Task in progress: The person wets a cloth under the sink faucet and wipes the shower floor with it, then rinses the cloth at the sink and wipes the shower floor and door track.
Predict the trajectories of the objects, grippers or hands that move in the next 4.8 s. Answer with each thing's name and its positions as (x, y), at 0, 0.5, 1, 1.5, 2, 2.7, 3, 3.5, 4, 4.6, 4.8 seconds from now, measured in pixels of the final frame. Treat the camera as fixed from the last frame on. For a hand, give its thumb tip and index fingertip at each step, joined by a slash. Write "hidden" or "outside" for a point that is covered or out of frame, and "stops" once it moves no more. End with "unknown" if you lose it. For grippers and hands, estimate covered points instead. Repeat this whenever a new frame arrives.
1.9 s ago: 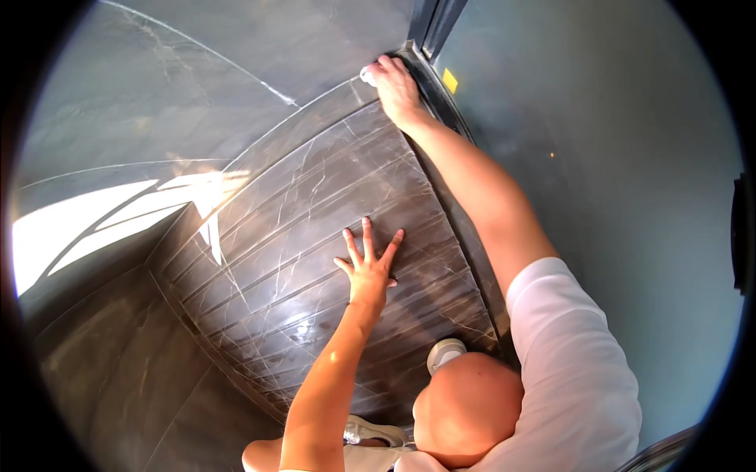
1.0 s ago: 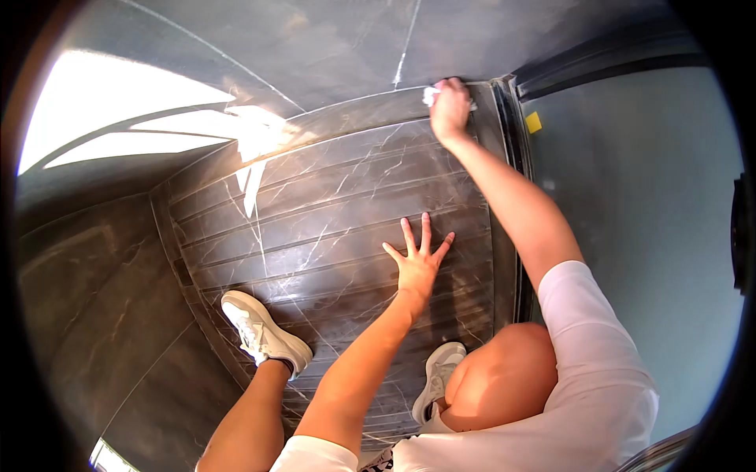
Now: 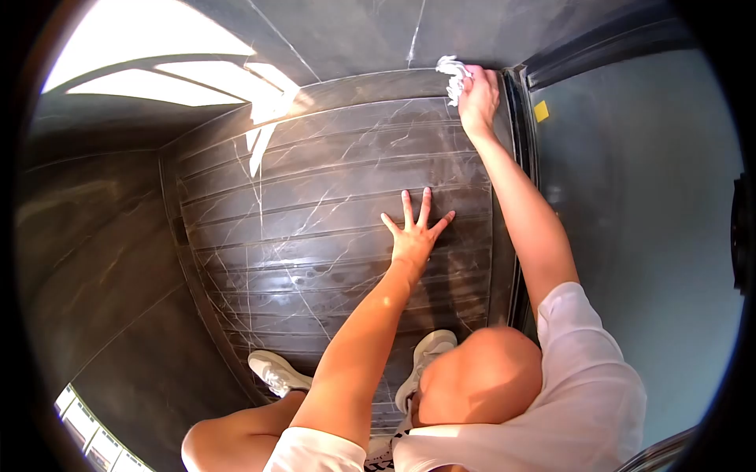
white cloth: (455, 78) (454, 80) (272, 114) (179, 142) (288, 98) (340, 132) (354, 173) (453, 377) (459, 470) outside outside
right hand: (466, 79)/(467, 70) (461, 70)/(465, 65) (266, 102)/(273, 100) (183, 145)/(180, 141) (291, 100)/(287, 94) (347, 144)/(336, 124) (366, 188)/(358, 165) (463, 387)/(463, 369) outside/(469, 465) outside outside

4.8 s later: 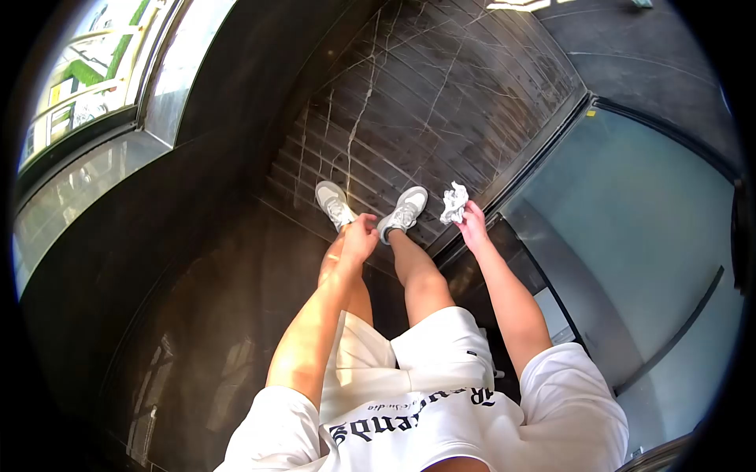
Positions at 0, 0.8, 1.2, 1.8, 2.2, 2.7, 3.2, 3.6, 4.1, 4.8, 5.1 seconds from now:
white cloth: (454, 203) (404, 157) (411, 169) (368, 151) (305, 114) (394, 168) (337, 129) (414, 179) stops
left hand: (374, 231)/(373, 218) (367, 247)/(360, 236) (377, 239)/(370, 228) (358, 195)/(348, 169) (358, 195)/(347, 170) (358, 195)/(348, 169) (358, 195)/(349, 169) (359, 197)/(351, 171) (360, 197)/(352, 171) (388, 257)/(377, 242) (377, 266)/(365, 251)
right hand: (459, 211)/(458, 200) (413, 160)/(407, 153) (418, 165)/(413, 164) (380, 155)/(373, 155) (313, 111)/(306, 112) (409, 169)/(399, 170) (349, 129)/(346, 130) (424, 183)/(421, 181) (421, 182)/(419, 180) (424, 182)/(423, 183) (428, 182)/(424, 182)

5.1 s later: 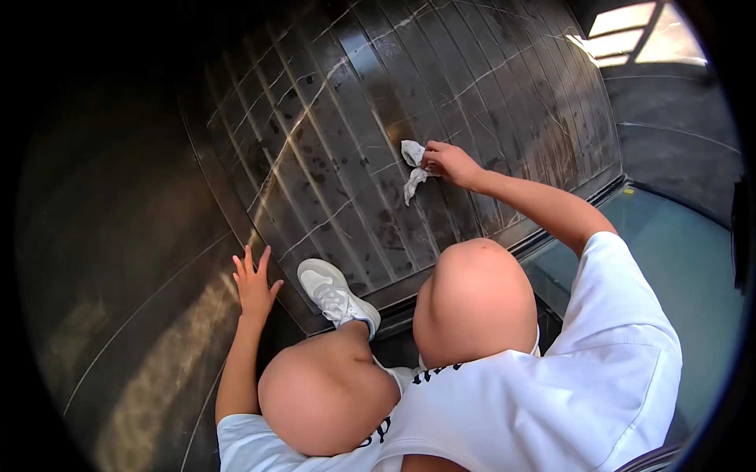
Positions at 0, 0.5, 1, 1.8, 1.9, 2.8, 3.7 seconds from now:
white cloth: (415, 165) (413, 161) (412, 163) (432, 189) (442, 177) (430, 236) (408, 189)
left hand: (277, 286)/(267, 248) (354, 241)/(352, 208) (341, 259)/(347, 224) unknown
right hand: (432, 170)/(426, 165) (428, 168)/(422, 162) (427, 171)/(420, 165) (450, 193)/(443, 189) (459, 184)/(452, 179) (444, 237)/(439, 233) (421, 197)/(416, 188)

